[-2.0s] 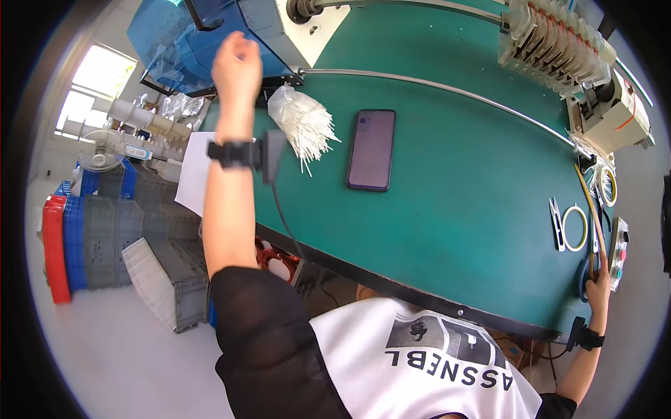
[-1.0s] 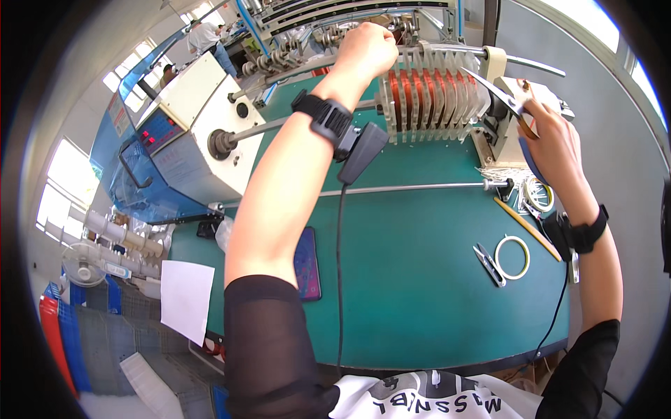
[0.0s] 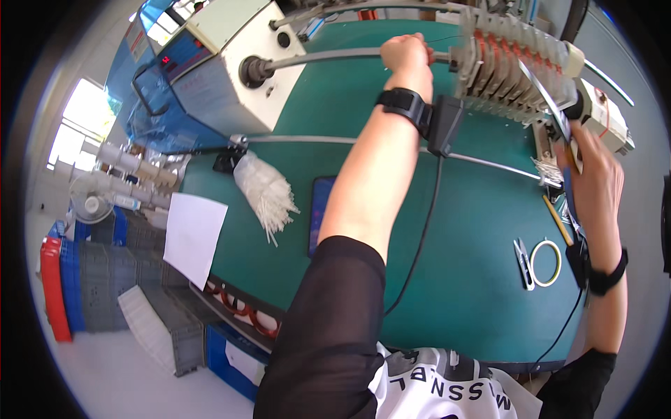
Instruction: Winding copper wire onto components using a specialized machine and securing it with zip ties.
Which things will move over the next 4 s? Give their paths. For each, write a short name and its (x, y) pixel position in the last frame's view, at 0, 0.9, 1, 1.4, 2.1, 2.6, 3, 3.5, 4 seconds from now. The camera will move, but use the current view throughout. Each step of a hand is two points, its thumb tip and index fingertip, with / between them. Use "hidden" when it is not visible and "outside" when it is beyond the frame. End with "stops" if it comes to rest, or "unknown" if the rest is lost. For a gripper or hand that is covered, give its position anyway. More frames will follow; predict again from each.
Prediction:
large scissors with blue and orange handles: (563, 131) (461, 230) (461, 230) (461, 230) (461, 231) (509, 235) (525, 243) stops
dark smartphone: (320, 213) (328, 210) (319, 205) (342, 219) stops
flat yellow stick tool: (558, 220) (558, 220) (558, 220) (569, 241) (545, 259) (556, 293) (625, 267) (594, 179) (574, 225)
left hand: (415, 32)/(414, 34) (332, 200)/(312, 170) (323, 196)/(302, 165) (421, 160)/(412, 128) (456, 244)/(477, 236) (508, 245)/(521, 240) (529, 187)/(539, 180) (299, 218)/(302, 203) outside
right hand: (560, 144)/(571, 133) (503, 298)/(514, 286) (519, 292)/(528, 284) (563, 241)/(568, 239) (541, 255)/(546, 256) (565, 272)/(579, 250) (609, 273)/(609, 246) (582, 171)/(568, 170) (582, 238)/(584, 235)

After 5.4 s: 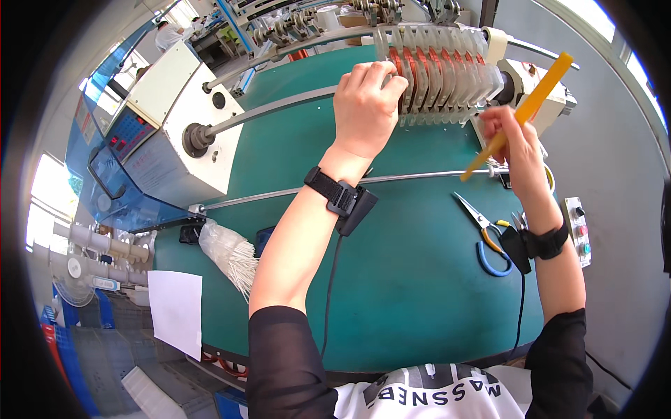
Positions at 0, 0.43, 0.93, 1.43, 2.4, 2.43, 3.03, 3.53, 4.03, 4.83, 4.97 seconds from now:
flat yellow stick tool: (519, 116) (507, 101) (508, 73) (494, 160) (501, 151) (508, 146) (475, 120) (472, 125) (473, 122) (470, 114) (473, 115)
thin white strip: hidden (403, 121) (373, 99) (365, 97) (374, 99) (373, 99) (379, 140) (419, 121) (375, 149) (391, 97) (387, 100)
left hand: (394, 87)/(399, 83) (390, 128)/(394, 124) (346, 110)/(346, 101) (345, 100)/(343, 104) (354, 106)/(357, 108) (353, 106)/(356, 108) (365, 182)/(368, 182) (402, 106)/(404, 112) (376, 98)/(376, 94) (384, 97)/(378, 96) (385, 99)/(380, 96)
right hand: (496, 114)/(482, 126) (473, 91)/(458, 93) (481, 63)/(462, 66) (497, 158)/(486, 143) (521, 147)/(513, 128) (524, 145)/(517, 126) (497, 120)/(489, 99) (499, 122)/(490, 101) (499, 123)/(490, 104) (496, 118)/(490, 102) (505, 123)/(500, 107)

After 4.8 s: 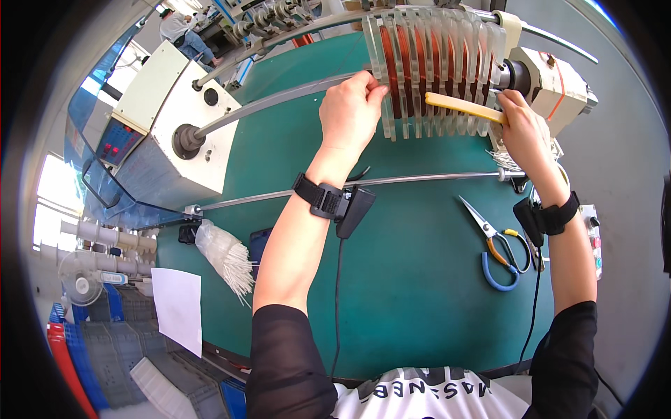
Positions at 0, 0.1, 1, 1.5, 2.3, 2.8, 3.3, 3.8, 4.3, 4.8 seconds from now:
flat yellow stick tool: (477, 110) (481, 111) (542, 116) (551, 112) (616, 182) (478, 167) (470, 160) (463, 159) (503, 175) (540, 183)
thin white strip: (386, 92) (382, 96) (433, 91) (436, 90) (432, 86) (405, 92) (403, 91) (398, 90) (451, 94) (513, 107)
left hand: (378, 92)/(371, 91) (378, 95)/(374, 92) (369, 107)/(370, 100) (368, 94)/(367, 94) (365, 105)/(364, 103) (426, 100)/(427, 96) (425, 105)/(426, 96) (425, 109)/(427, 108) (459, 104)/(460, 94) (501, 107)/(494, 105)
right hand: (507, 117)/(501, 98) (517, 122)/(511, 104) (569, 140)/(564, 121) (571, 135)/(566, 116) (602, 152)/(589, 141) (431, 121)/(431, 111) (423, 113)/(423, 105) (420, 112)/(421, 105) (499, 136)/(499, 124) (529, 143)/(535, 123)

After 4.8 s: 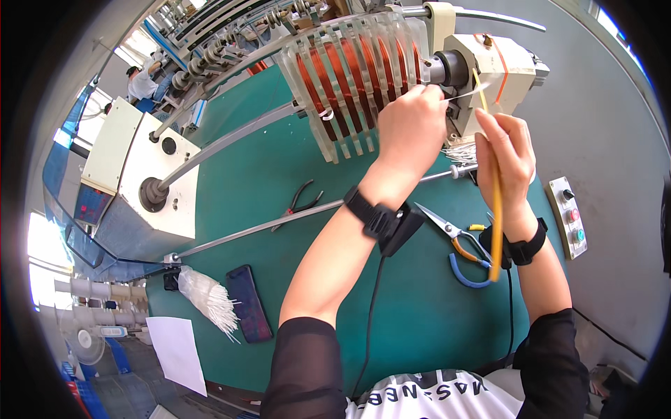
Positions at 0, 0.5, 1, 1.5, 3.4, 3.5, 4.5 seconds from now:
flat yellow stick tool: (493, 173) (481, 166) (472, 165) (464, 167) (438, 172) stops
thin white strip: (453, 98) (387, 98) (384, 100) (379, 99) (364, 102) stops
left hand: (439, 102)/(433, 101) (363, 107)/(355, 112) (362, 105)/(360, 103) (357, 105)/(352, 108) (355, 106)/(348, 115) (353, 107)/(347, 115) (343, 125)/(334, 118)
right hand: (474, 133)/(474, 112) (442, 121)/(442, 112) (436, 120)/(434, 112) (427, 124)/(424, 114) (399, 128)/(396, 118) (401, 127)/(399, 118) (394, 133)/(392, 122)

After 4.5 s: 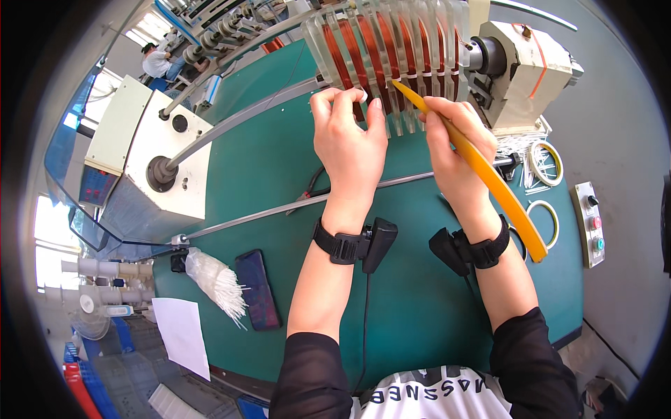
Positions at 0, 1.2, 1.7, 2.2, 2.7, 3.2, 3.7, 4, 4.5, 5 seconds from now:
flat yellow stick tool: (477, 166) (489, 163) (494, 161) (486, 159) (509, 159) (487, 277) (456, 261) stops
small metal thread snips: hidden hidden hidden hidden (530, 238) (530, 238) (530, 238) (538, 225) (459, 287) (494, 267)
left hand: (372, 104)/(362, 96) (380, 90)/(379, 88) (385, 92)/(382, 88) (388, 97)/(382, 97) (413, 118)/(400, 97) (398, 219)/(398, 213) (388, 211)/(388, 200) (395, 131)/(382, 106) (401, 117)/(380, 92) (414, 124)/(397, 96)
right hand: (430, 117)/(429, 105) (430, 112)/(428, 100) (430, 112)/(428, 101) (431, 109)/(429, 98) (461, 108)/(458, 95) (499, 268)/(499, 255) (532, 236)/(541, 227) (542, 229)/(547, 229) (463, 286)/(463, 289) (496, 260)/(487, 247)

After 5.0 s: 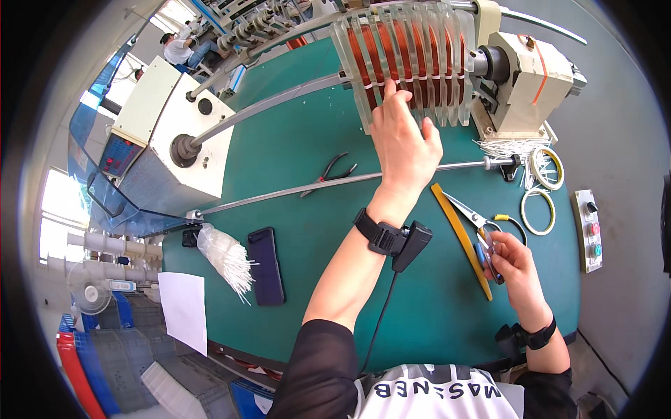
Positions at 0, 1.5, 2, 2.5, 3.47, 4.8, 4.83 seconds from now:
small metal thread snips: (490, 257) (474, 106) (460, 107) (441, 117) (405, 123) (379, 223) (379, 223)
clear winding form with copper coils on a shaft: (403, 66) (404, 68) (403, 69) (403, 70) (406, 72) (423, 74) (426, 75)
thin white strip: (413, 79) (413, 79) (413, 79) (413, 79) (413, 79) (432, 90) (434, 91)
left hand: (422, 122)/(409, 95) (376, 129)/(364, 108) (375, 131)/(361, 109) (376, 130)/(362, 108) (377, 131)/(363, 107) (333, 85)/(327, 86) (332, 85)/(327, 86)
right hand: (493, 253)/(485, 240) (465, 82)/(458, 96) (450, 85)/(444, 97) (432, 94)/(426, 107) (393, 97)/(390, 111) (505, 81)/(481, 49) (509, 86)/(486, 53)

